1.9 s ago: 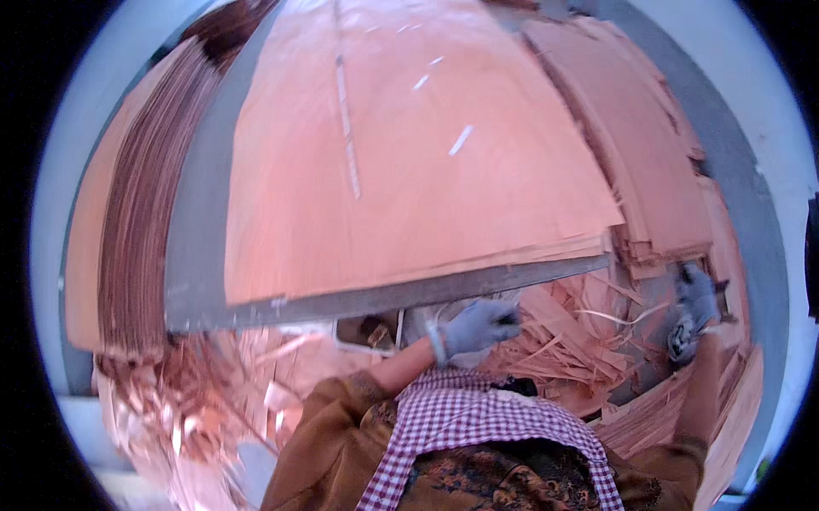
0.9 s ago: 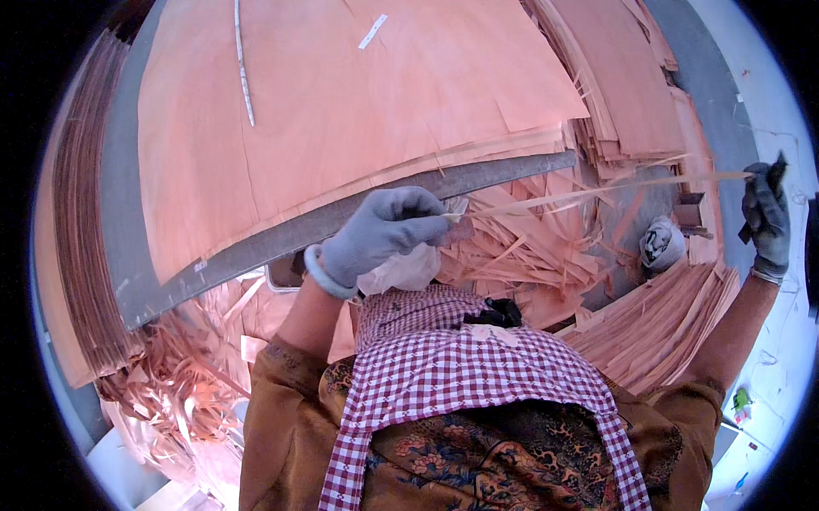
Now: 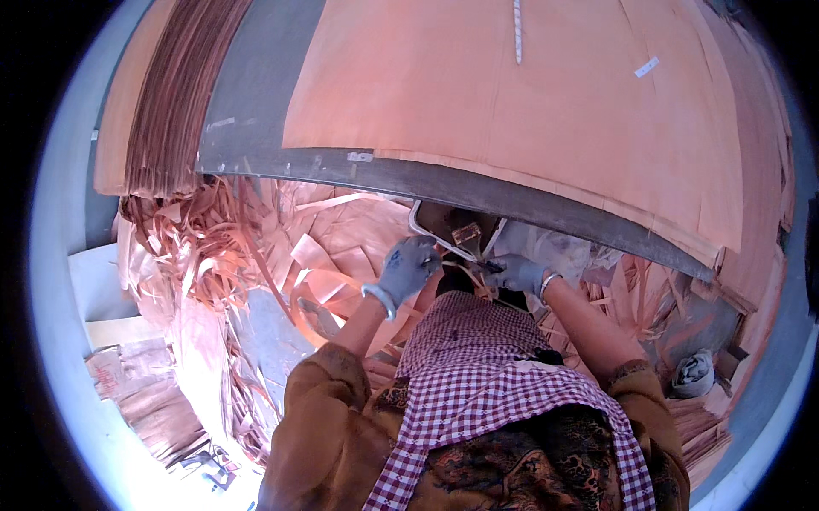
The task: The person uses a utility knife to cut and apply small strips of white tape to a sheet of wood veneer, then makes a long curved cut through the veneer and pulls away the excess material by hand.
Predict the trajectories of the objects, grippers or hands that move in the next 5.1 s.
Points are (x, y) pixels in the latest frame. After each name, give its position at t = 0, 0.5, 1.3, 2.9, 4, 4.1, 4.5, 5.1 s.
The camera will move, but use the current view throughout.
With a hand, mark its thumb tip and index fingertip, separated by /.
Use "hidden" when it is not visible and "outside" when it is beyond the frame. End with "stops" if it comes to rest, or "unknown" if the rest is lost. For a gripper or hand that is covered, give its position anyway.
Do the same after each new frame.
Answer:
dark utility knife: (489, 266) (493, 256) (491, 238) (504, 243) (636, 179) (635, 182) (627, 186) (605, 176)
long tan tape strip: (468, 273) (460, 254) (342, 286) (394, 247) (456, 138) (459, 139) (487, 146) (516, 150)
left hand: (435, 263)/(434, 258) (443, 203)/(439, 190) (216, 357)/(216, 356) (348, 248)/(349, 239) (305, 138)/(297, 138) (305, 138)/(297, 138) (354, 132)/(350, 110) (465, 164)/(450, 135)
right hand: (488, 284)/(485, 277) (489, 265)/(488, 259) (486, 245)/(485, 237) (485, 268)/(468, 262) (639, 181)/(634, 170) (637, 184)/(632, 172) (629, 191)/(627, 181) (615, 177)/(615, 176)

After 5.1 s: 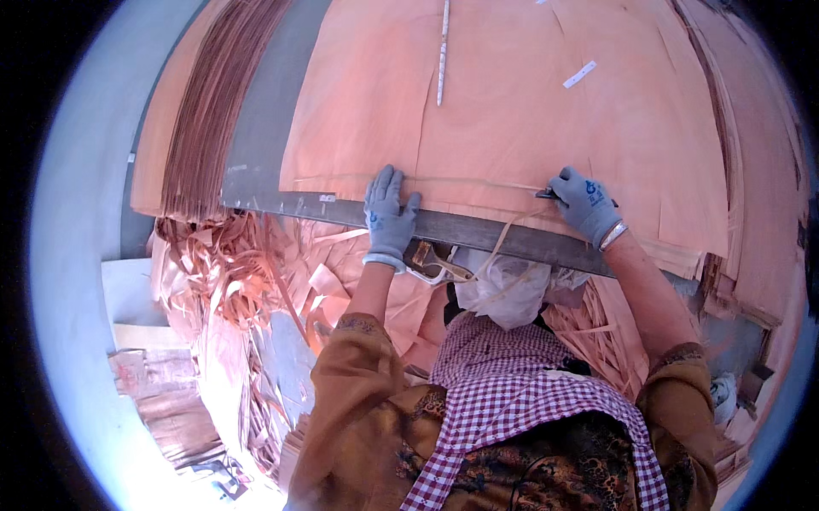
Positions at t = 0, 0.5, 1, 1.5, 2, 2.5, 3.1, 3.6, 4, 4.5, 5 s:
dark utility knife: (549, 194) (547, 195) (756, 216) (720, 243) (738, 254) (727, 233) (736, 239) (737, 241) (740, 239) (738, 243) (718, 232)
long tan tape strip: (454, 180) (492, 182) (608, 208) (612, 203) (650, 209) (680, 219) (702, 225) (699, 224) (701, 222) (700, 223) (689, 221)
left hand: (415, 196)/(399, 173) (438, 200)/(426, 173) (434, 204)/(425, 173) (425, 207)/(418, 175) (556, 202)/(559, 161) (655, 232)/(672, 201) unknown
right hand: (560, 194)/(561, 193) (560, 198)/(560, 193) (744, 214)/(742, 208) (719, 247)/(719, 235) (733, 257)/(734, 246) (719, 232)/(713, 229) (727, 242)/(721, 245) (729, 249)/(723, 248) (731, 251)/(727, 251) (729, 255)/(728, 255) (717, 243)/(717, 244)

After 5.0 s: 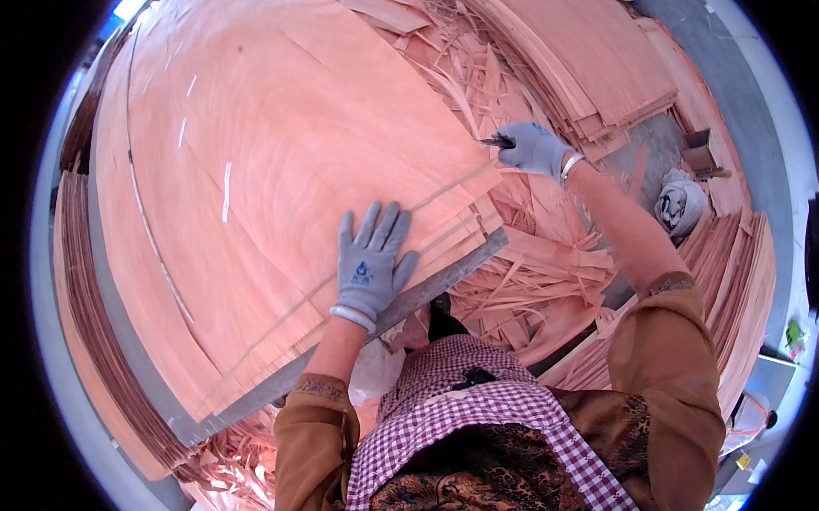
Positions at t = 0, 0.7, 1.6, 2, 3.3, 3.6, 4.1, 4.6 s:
dark utility knife: (498, 142) (424, 183) (438, 165) (429, 184) (539, 141) (419, 216) (394, 216) (461, 176)
long tan tape strip: (416, 207) (323, 285) stops
left hand: (412, 254)/(405, 214) (414, 251)/(399, 210) (413, 259)/(412, 221) (411, 254)/(410, 221) (402, 245)/(392, 220) (383, 241)/(382, 235) (360, 274)/(349, 254) (385, 283)/(371, 262)
right hand: (503, 157)/(509, 153) (440, 200)/(425, 186) (443, 186)/(451, 187) (434, 190)/(444, 179) (508, 152)/(514, 142) (408, 240)/(393, 212) (399, 241)/(412, 239) (464, 187)/(467, 175)

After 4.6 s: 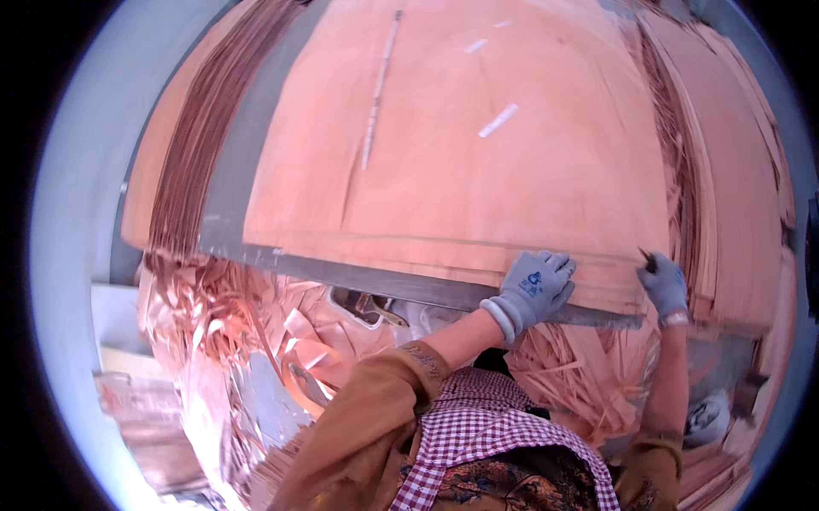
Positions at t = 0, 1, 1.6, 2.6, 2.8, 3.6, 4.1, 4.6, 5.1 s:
dark utility knife: (649, 261) (506, 357) (477, 339) (556, 340) (555, 346) (395, 310) (405, 307) (412, 325) (625, 299)
large wood veneer sheet: (467, 109) (467, 109) (467, 109) (467, 109) (467, 109) (467, 109) (467, 109) (467, 109) (465, 84)
white perforated tape strip: hidden hidden (446, 335) (486, 350) (487, 360) (378, 309) (347, 306) (281, 340) (293, 281)
left hand: (566, 284)/(567, 263) (365, 286)/(363, 276) (423, 332)/(426, 329) (439, 360)/(439, 361) (442, 367)/(437, 365) (361, 301)/(360, 300) (293, 335)/(293, 336) (251, 324)/(251, 319) (268, 231)/(273, 236)
right hand: (647, 269)/(651, 263) (494, 368)/(492, 362) (478, 349)/(480, 339) (542, 357)/(548, 348) (544, 356)/(545, 344) (383, 318)/(384, 310) (398, 318)/(404, 312) (412, 331)/(405, 314) (617, 287)/(615, 277)

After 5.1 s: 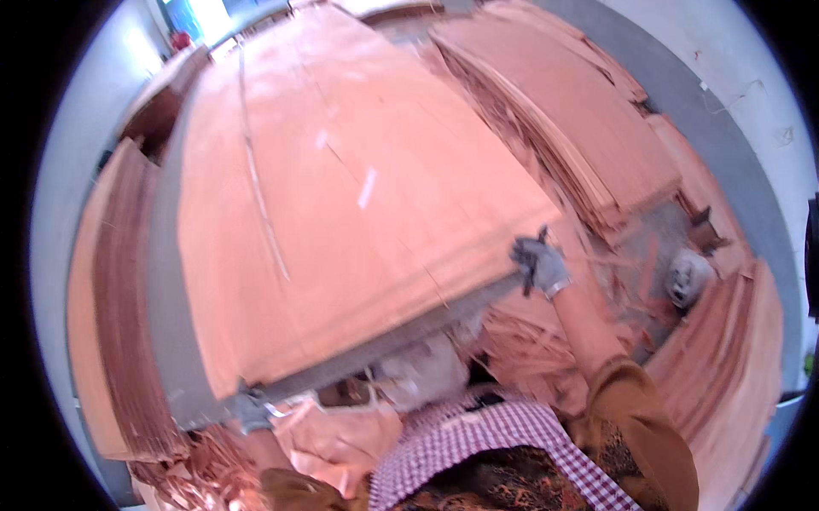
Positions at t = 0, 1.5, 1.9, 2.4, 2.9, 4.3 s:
dark utility knife: (537, 249) (534, 213) (537, 216) (524, 267) (529, 257) (454, 283)
long tan tape strip: (390, 289) (375, 294) (382, 280) (378, 323) (385, 314) (460, 271)
large wood veneer sheet: (326, 179) (317, 151) (318, 146) (311, 165) (317, 160) (332, 174)
white perforated tape strip: (282, 411) (287, 391) (295, 396) (300, 405) (306, 405) (433, 317)
left hand: (236, 378)/(243, 381) (222, 356)/(227, 362) (239, 370)/(240, 373) (244, 389)/(242, 394) (253, 381)/(250, 386) (420, 281)/(411, 251)
right hand: (525, 246)/(520, 241) (516, 219)/(515, 213) (517, 225)/(516, 224) (508, 274)/(507, 268) (513, 263)/(513, 258) (443, 294)/(431, 293)

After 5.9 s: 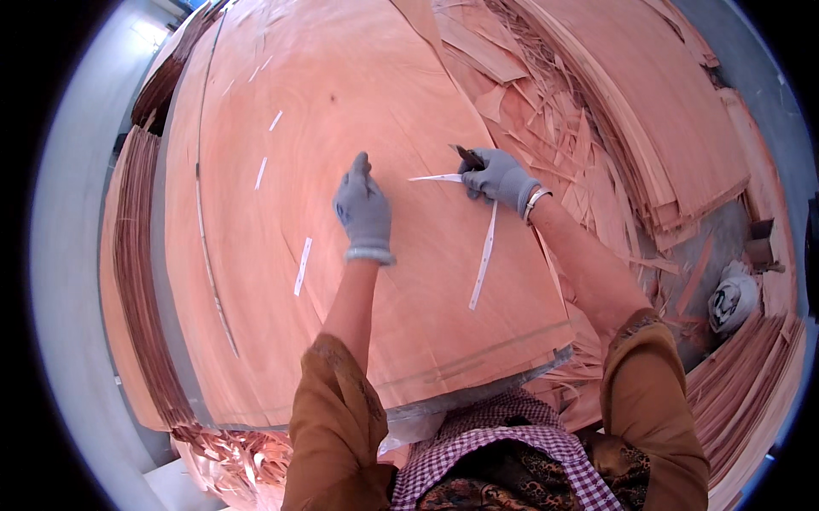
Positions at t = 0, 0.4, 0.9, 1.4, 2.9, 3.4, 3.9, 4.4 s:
dark utility knife: (470, 158) (449, 161) (496, 173) (473, 346) (357, 495) (396, 506) (514, 489) (584, 444)
white perforated tape strip: (488, 245) (478, 240) (507, 250) (408, 344) (373, 505) outside hidden hidden
left hand: (379, 175)/(376, 160) (430, 211)/(423, 193) (466, 207)/(455, 184) (419, 303)/(422, 287) (412, 507)/(415, 505) (363, 500)/(364, 495) (392, 473)/(394, 462) (488, 270)/(467, 236)
right hand: (466, 179)/(465, 181) (463, 186)/(469, 185) (485, 189)/(491, 193) (464, 363)/(438, 345) (367, 502)/(364, 498) outside/(403, 510) (514, 497)/(514, 490) (584, 460)/(580, 446)

